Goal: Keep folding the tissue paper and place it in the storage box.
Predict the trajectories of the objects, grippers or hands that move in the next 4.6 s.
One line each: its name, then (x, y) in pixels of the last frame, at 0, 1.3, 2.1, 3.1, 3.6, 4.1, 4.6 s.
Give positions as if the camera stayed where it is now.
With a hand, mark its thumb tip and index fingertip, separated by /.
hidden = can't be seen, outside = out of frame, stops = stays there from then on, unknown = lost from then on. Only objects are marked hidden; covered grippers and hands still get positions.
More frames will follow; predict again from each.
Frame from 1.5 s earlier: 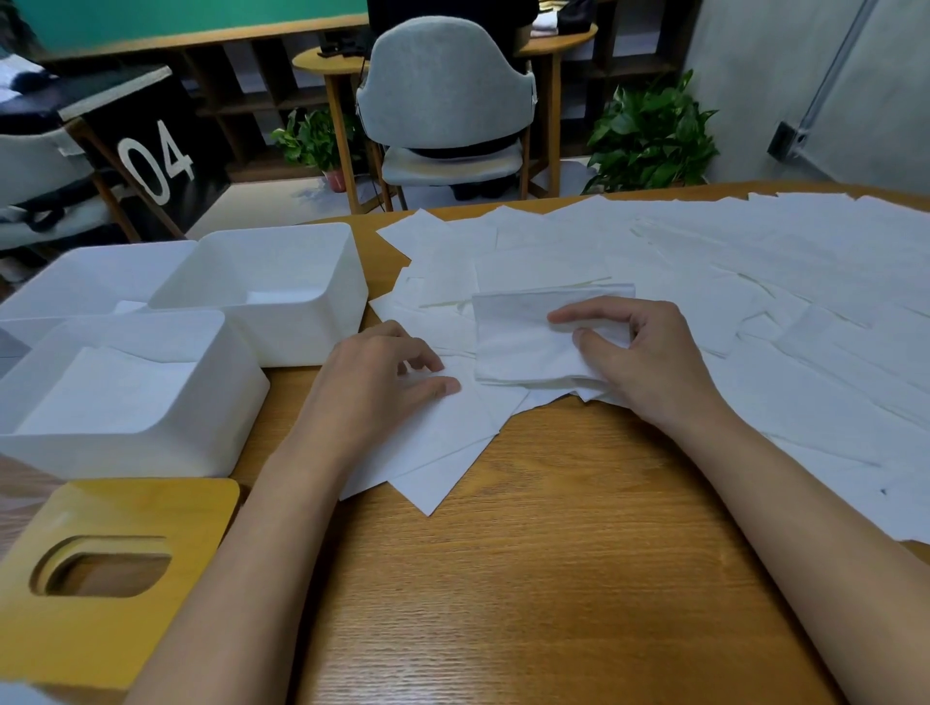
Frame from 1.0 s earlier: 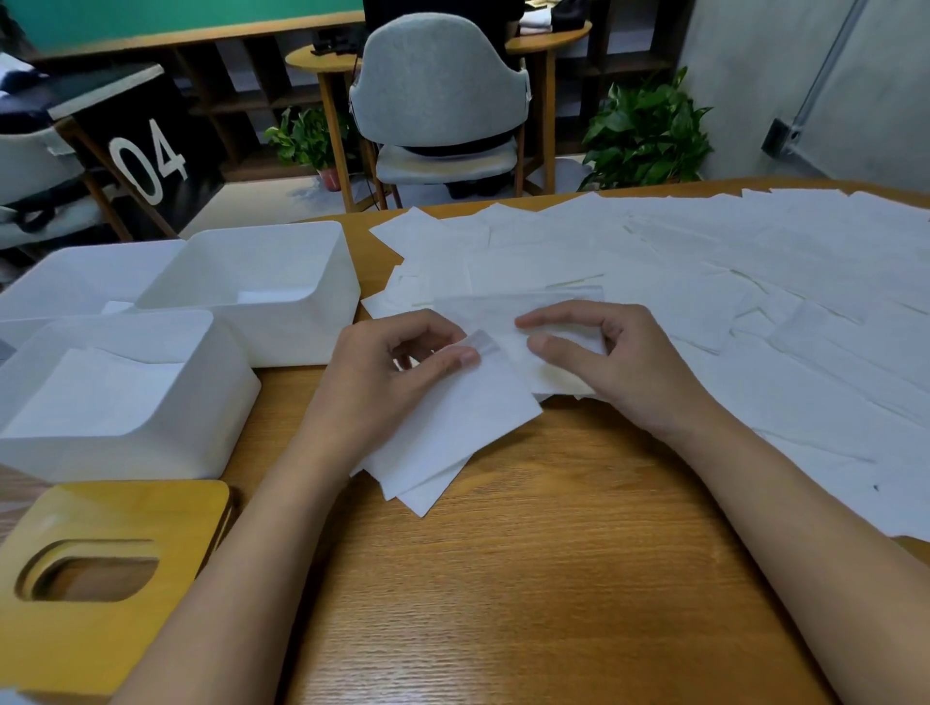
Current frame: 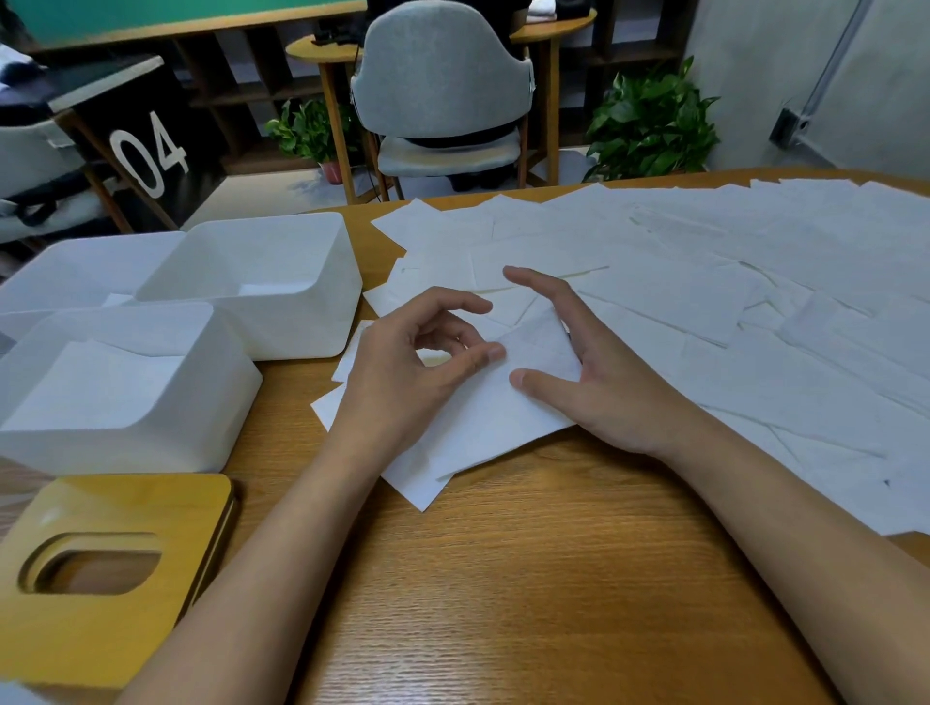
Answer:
stack of folded white tissues: (501, 390) (521, 312) (524, 340) (534, 327) (552, 310) (533, 320) (500, 361)
white tissue sheet: (407, 462) (459, 395) (507, 368) hidden hidden hidden hidden
white tissue sheet: hidden hidden (399, 421) (399, 421) (432, 380) (475, 392) (504, 365)
left hand: (500, 349)/(486, 309) (481, 379)/(482, 380) (472, 338)/(469, 325) (471, 347)/(452, 299) (452, 394)/(447, 390) (486, 361)/(487, 359) (479, 337)/(469, 303)
right hand: (511, 370)/(504, 269) (548, 348)/(525, 306) (534, 336)/(531, 312) (559, 332)/(532, 315) (573, 318)/(547, 295) (519, 362)/(520, 343) (515, 358)/(509, 293)

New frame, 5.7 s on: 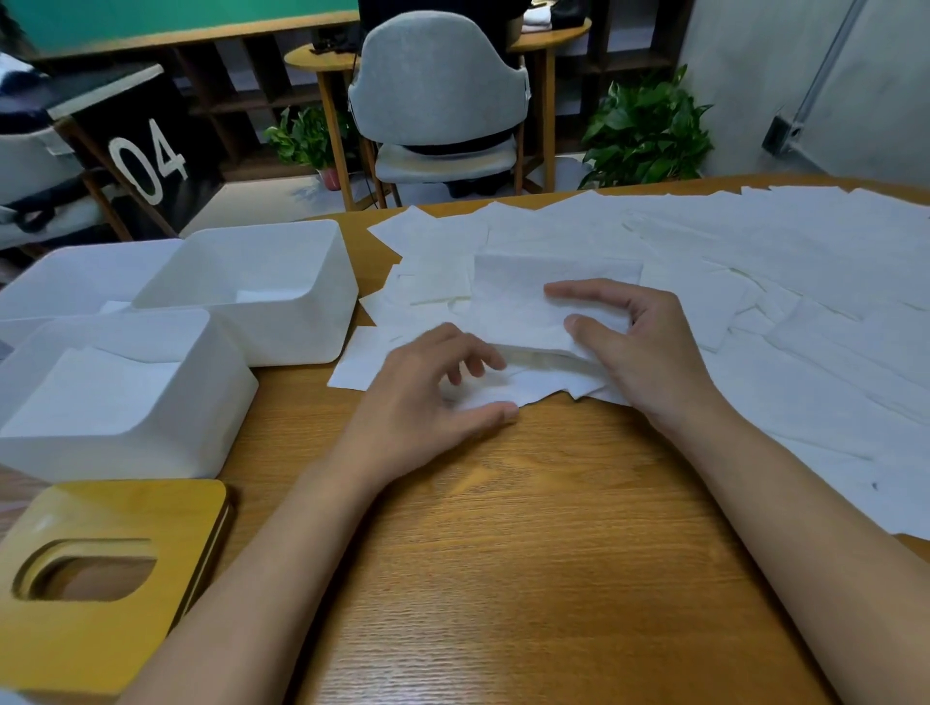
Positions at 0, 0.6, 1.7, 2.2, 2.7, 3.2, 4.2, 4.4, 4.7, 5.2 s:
stack of folded white tissues: (552, 305) (537, 312) (494, 360) (489, 364) (494, 380) (493, 371) (542, 312) (544, 307) (523, 313) (528, 330)
white tissue sheet: (509, 384) (520, 378) (493, 360) (488, 363) hidden hidden hidden hidden hidden hidden
white tissue sheet: (381, 359) (381, 359) hidden hidden hidden hidden (406, 362) (418, 365) (458, 367) (477, 352)
left hand: (512, 407)/(499, 371) (489, 382)/(493, 384) (477, 335)/(463, 304) (481, 341)/(462, 302) (485, 352)/(472, 308) (480, 338)/(468, 304) (479, 391)/(450, 368) (455, 384)/(450, 382) (472, 359)/(471, 361) (464, 342)/(453, 288)
right hand: (572, 317)/(550, 286) (554, 314)/(532, 296) (517, 346)/(497, 301) (515, 353)/(522, 250) (511, 354)/(521, 252) (512, 350)/(522, 251) (567, 324)/(540, 290) (572, 319)/(548, 283) (535, 347)/(519, 299) (536, 335)/(540, 326)

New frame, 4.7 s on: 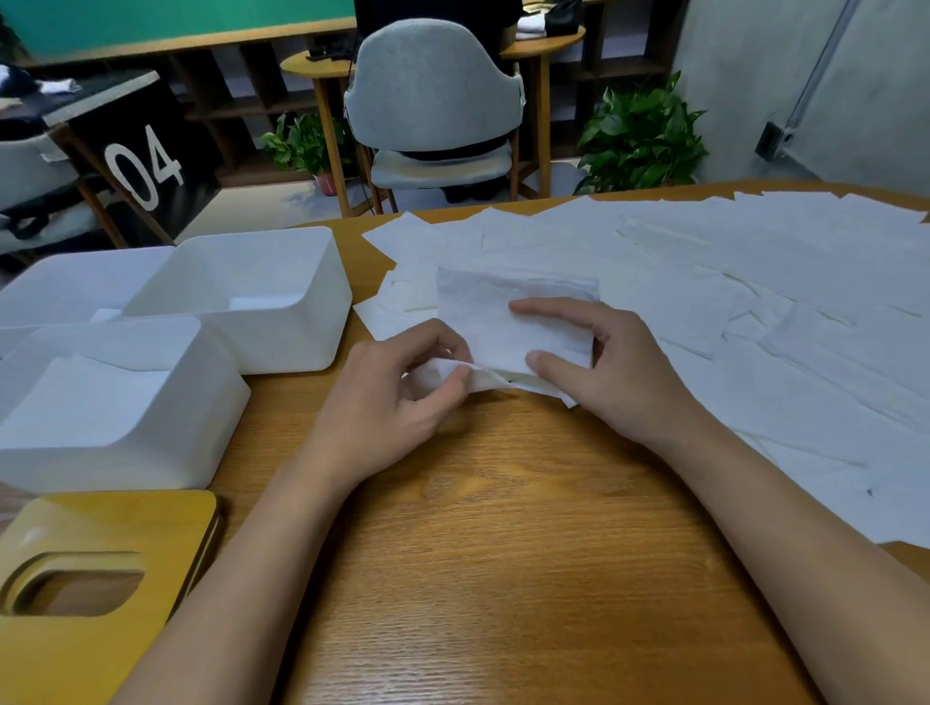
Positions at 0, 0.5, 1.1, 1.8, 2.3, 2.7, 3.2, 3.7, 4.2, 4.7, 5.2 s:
stack of folded white tissues: (516, 320) (521, 337) (485, 377) (527, 313) (553, 296) (536, 307) (532, 315) (539, 323) (496, 375) (488, 379) (508, 338)
white tissue sheet: (450, 375) (471, 359) (484, 380) hidden hidden hidden hidden hidden hidden hidden hidden
white tissue sheet: hidden hidden hidden (495, 372) (494, 355) (495, 359) (498, 348) (484, 361) (489, 381) (488, 379) hidden
left hand: (465, 367)/(464, 369) (457, 350)/(446, 295) (471, 360)/(453, 305) (466, 337)/(420, 275) (496, 380)/(497, 376) (476, 355)/(477, 359) (492, 351)/(475, 308) (461, 338)/(468, 293) (475, 340)/(460, 296) (476, 341)/(448, 298) (478, 334)/(451, 275)
right hand: (528, 354)/(512, 306) (529, 341)/(533, 333) (507, 360)/(510, 265) (552, 329)/(528, 298) (579, 316)/(563, 269) (557, 324)/(532, 295) (525, 341)/(528, 336) (530, 329)/(526, 315) (503, 361)/(492, 304) (509, 357)/(514, 264) (534, 324)/(544, 246)

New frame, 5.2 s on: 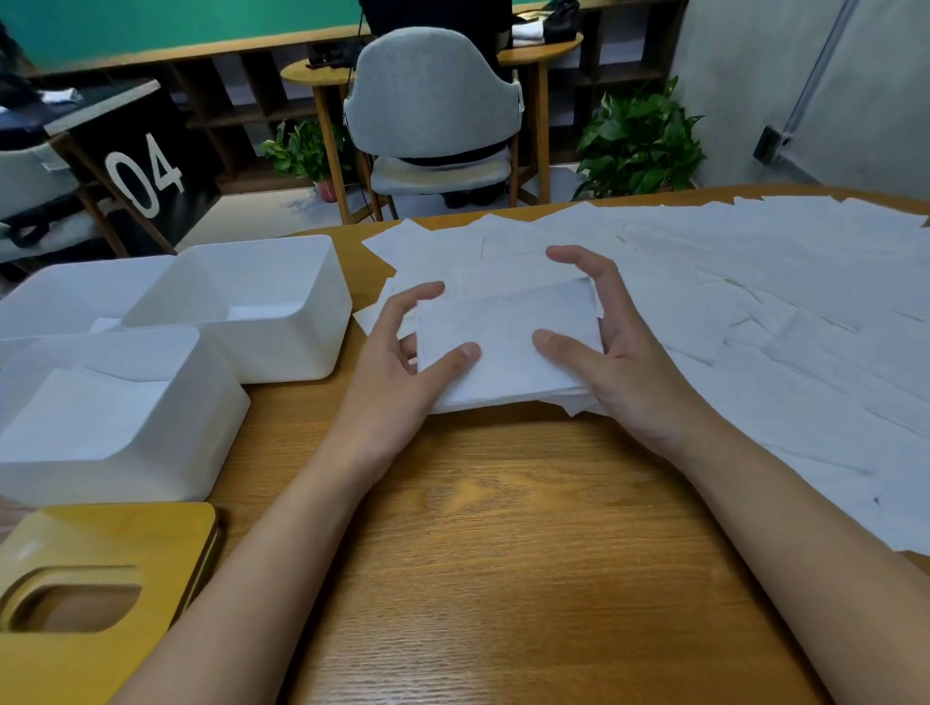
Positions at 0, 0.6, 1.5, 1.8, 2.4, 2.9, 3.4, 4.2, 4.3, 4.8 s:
stack of folded white tissues: (509, 346) (562, 296) (578, 311) (584, 323) (553, 359) (553, 366) (568, 337) (610, 301) (611, 302) (600, 311)
white tissue sheet: hidden (540, 378) (565, 359) (570, 338) (548, 356) (550, 364) hidden hidden hidden hidden
left hand: (478, 342)/(452, 283) (529, 407)/(533, 378) (535, 329)/(542, 323) (552, 332)/(540, 297) (522, 330)/(483, 253) (524, 343)/(492, 257) (529, 324)/(498, 267) (530, 362)/(518, 336) (545, 395)/(545, 375) (556, 393)/(556, 392)
right hand: (535, 332)/(545, 254) (591, 313)/(571, 278) (594, 339)/(578, 314) (588, 338)/(586, 328) (583, 347)/(566, 334) (591, 346)/(585, 275) (611, 324)/(628, 236) (634, 319)/(614, 284) (633, 320)/(613, 284) (624, 325)/(600, 293)

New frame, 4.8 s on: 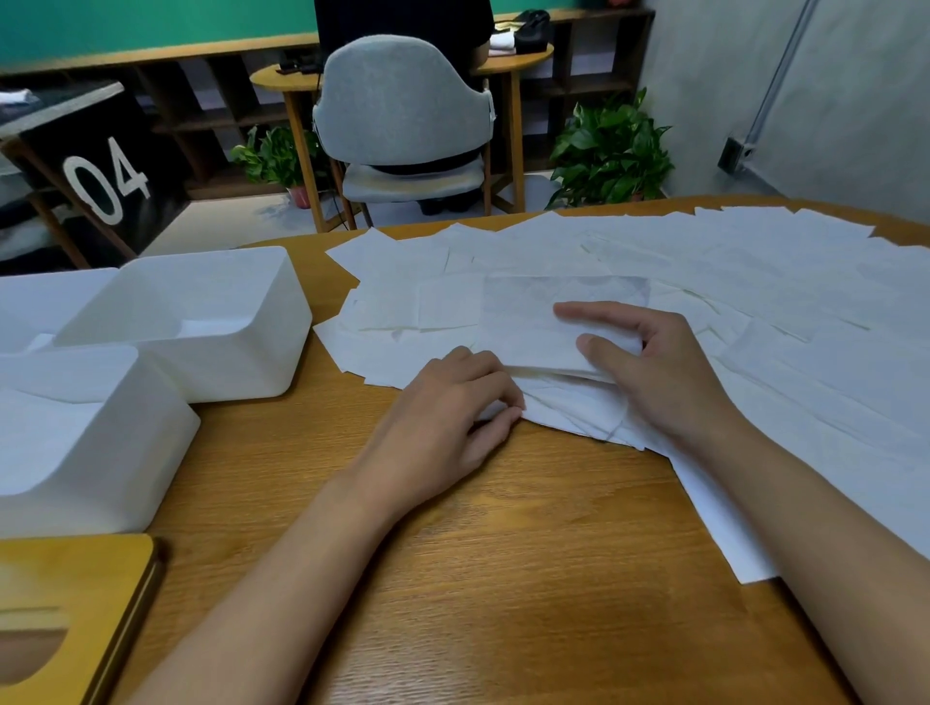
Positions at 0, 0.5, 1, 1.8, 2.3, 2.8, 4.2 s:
stack of folded white tissues: (559, 324) (530, 324) (514, 355) (525, 346) (556, 312) (573, 306) (561, 337)
white tissue sheet: (538, 403) (511, 393) (506, 372) hidden hidden hidden hidden
white tissue sheet: hidden hidden hidden hidden (505, 377) (505, 379) (490, 351)
left hand: (516, 407)/(516, 406) (458, 346)/(466, 349) (474, 348)/(461, 307) (482, 339)/(436, 280) (486, 358)/(449, 296) (505, 402)/(497, 357) (468, 344)/(454, 287)
right hand: (583, 337)/(558, 306) (579, 315)/(528, 331) (539, 353)/(525, 313) (551, 344)/(576, 243) (580, 335)/(560, 296) (598, 325)/(576, 290) (549, 348)/(540, 330)

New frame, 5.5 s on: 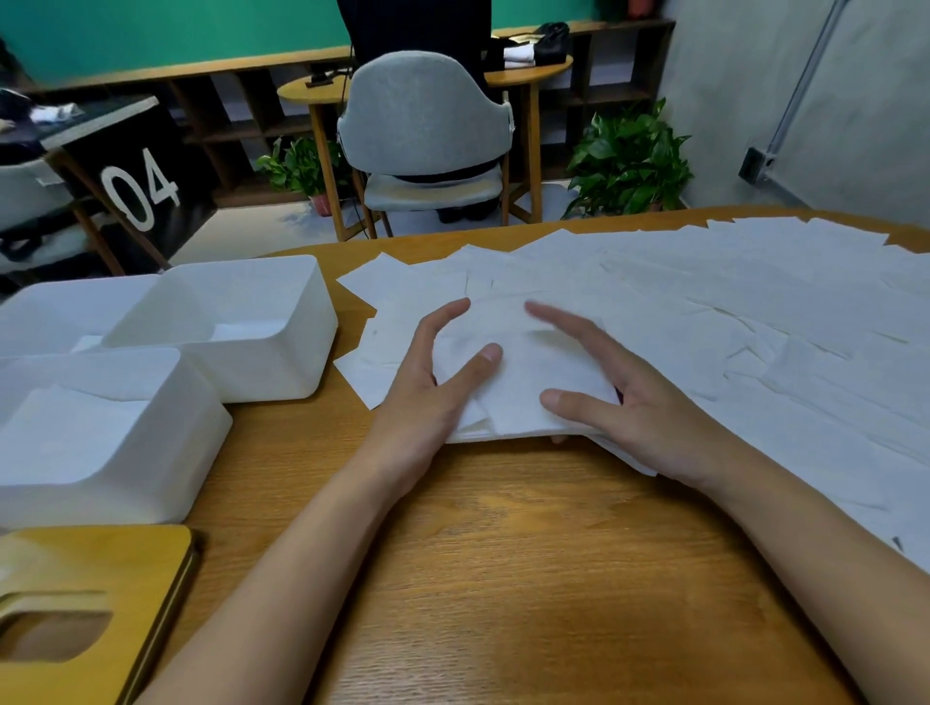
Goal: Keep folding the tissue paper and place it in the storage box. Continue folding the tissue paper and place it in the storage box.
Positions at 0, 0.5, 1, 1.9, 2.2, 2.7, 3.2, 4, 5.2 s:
stack of folded white tissues: (520, 372) (490, 392) (143, 365) (66, 427) (74, 431) stops
left hand: (495, 339)/(475, 289) (441, 369)/(456, 354) (71, 377)/(78, 337) (4, 426)/(14, 395) (19, 433)/(40, 409) (104, 372)/(134, 287) (443, 359)/(425, 275) (536, 383)/(519, 330) (509, 349)/(479, 303)
right hand: (540, 396)/(529, 308) (516, 391)/(499, 331) (215, 389)/(208, 320) (77, 445)/(114, 396) (58, 431)/(82, 366) (180, 425)/(198, 304) (468, 402)/(477, 298) (574, 391)/(563, 353) (561, 361)/(544, 344)

